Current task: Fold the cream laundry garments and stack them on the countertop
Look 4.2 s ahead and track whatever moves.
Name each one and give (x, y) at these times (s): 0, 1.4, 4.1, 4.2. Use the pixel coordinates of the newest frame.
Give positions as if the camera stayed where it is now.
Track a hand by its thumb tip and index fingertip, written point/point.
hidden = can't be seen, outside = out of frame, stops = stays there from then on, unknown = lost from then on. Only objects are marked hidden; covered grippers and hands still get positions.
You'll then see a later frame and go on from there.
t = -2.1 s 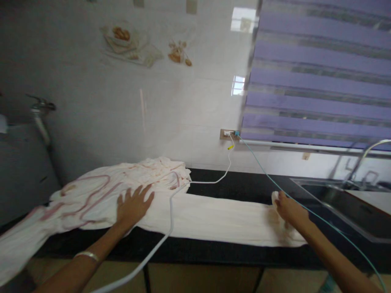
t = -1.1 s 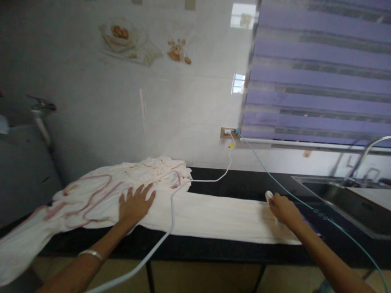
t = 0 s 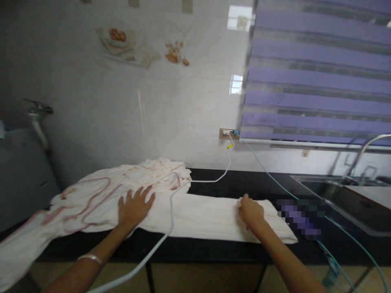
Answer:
left hand: (153, 197)/(149, 187) (152, 197)/(149, 186) (240, 217)/(236, 207) (246, 218)/(241, 207)
right hand: (245, 206)/(245, 203) (233, 210)/(235, 201) (277, 205)/(277, 205) (281, 201)/(280, 201)

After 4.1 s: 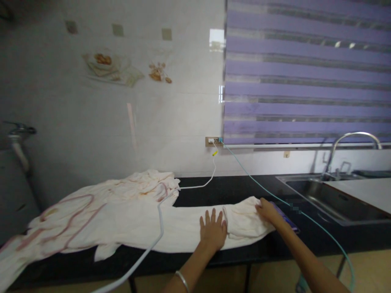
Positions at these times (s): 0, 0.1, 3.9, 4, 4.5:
cream pants with pink trim: (192, 228) (194, 228) (185, 229) stops
left hand: (224, 222)/(221, 212) (229, 222)/(226, 212) (203, 209)/(218, 209) (200, 207)/(215, 210) (216, 210)/(212, 197)
right hand: (259, 207)/(259, 206) (262, 202)/(262, 202) (237, 218)/(242, 226) (237, 218)/(241, 226) (234, 211)/(236, 205)

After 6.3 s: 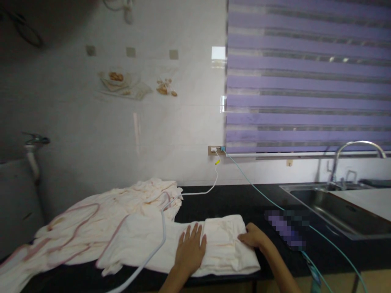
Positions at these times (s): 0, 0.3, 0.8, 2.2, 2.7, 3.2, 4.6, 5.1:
cream pants with pink trim: (180, 245) (189, 249) (207, 250) (189, 253) (182, 252) (184, 252) (189, 255) (191, 254)
left hand: (203, 239)/(201, 227) (207, 241)/(206, 229) (224, 243)/(223, 230) unknown
right hand: (243, 238)/(243, 234) (248, 233)/(244, 230) (267, 230)/(265, 226) (207, 216)/(210, 207) unknown

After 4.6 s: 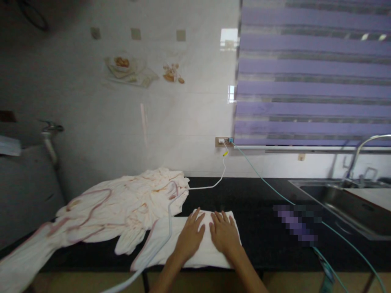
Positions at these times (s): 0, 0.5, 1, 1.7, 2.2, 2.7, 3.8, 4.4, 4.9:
cream pants with pink trim: (197, 241) (198, 240) (194, 240) (197, 239) (201, 238) (208, 238) stops
left hand: (202, 226)/(205, 215) (203, 226)/(205, 215) (161, 229)/(160, 226) (169, 230)/(172, 225) (180, 219)/(183, 213) (199, 221)/(195, 218) (232, 284)/(222, 248) (235, 279)/(236, 259) (232, 257)/(233, 250)
right hand: (212, 224)/(212, 215) (213, 223)/(213, 214) (213, 224)/(213, 215) (213, 225)/(213, 216) (206, 229)/(208, 211) (200, 240)/(194, 226) (218, 225)/(214, 213) (220, 222)/(217, 220) (221, 222)/(217, 220)

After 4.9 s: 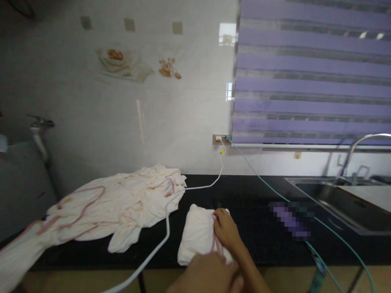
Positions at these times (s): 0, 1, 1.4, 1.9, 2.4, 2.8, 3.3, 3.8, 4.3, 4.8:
cream pants with pink trim: (205, 234) (210, 237) (217, 231) (225, 202) (220, 195) (221, 195) (222, 197) (228, 197) (231, 198) (232, 197)
left hand: (227, 253)/(228, 246) (195, 222)/(187, 227) (210, 215)/(209, 213) (219, 191)/(221, 189) (214, 189)/(217, 186) (214, 189)/(216, 185) (216, 189)/(217, 186) (217, 192)/(218, 190) (221, 200)/(221, 193) (219, 201)/(219, 194)
right hand: (217, 219)/(213, 218) (231, 217)/(236, 226) (225, 216)/(227, 223) (234, 193)/(229, 197) (225, 192)/(224, 189) (225, 193)/(224, 189) (225, 196)/(225, 191) (232, 196)/(233, 192) (227, 197)/(229, 187) (218, 201)/(223, 195)

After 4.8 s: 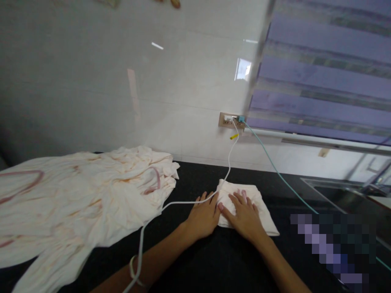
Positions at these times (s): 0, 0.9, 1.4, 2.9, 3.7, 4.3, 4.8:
cream pants with pink trim: (246, 208) hidden hidden (262, 182) stops
left hand: (223, 208)/(223, 196) (224, 214)/(222, 201) (222, 214)/(220, 201) (219, 208)/(217, 214) (207, 194)/(207, 198) (176, 186)/(175, 184) (183, 187)/(185, 181)

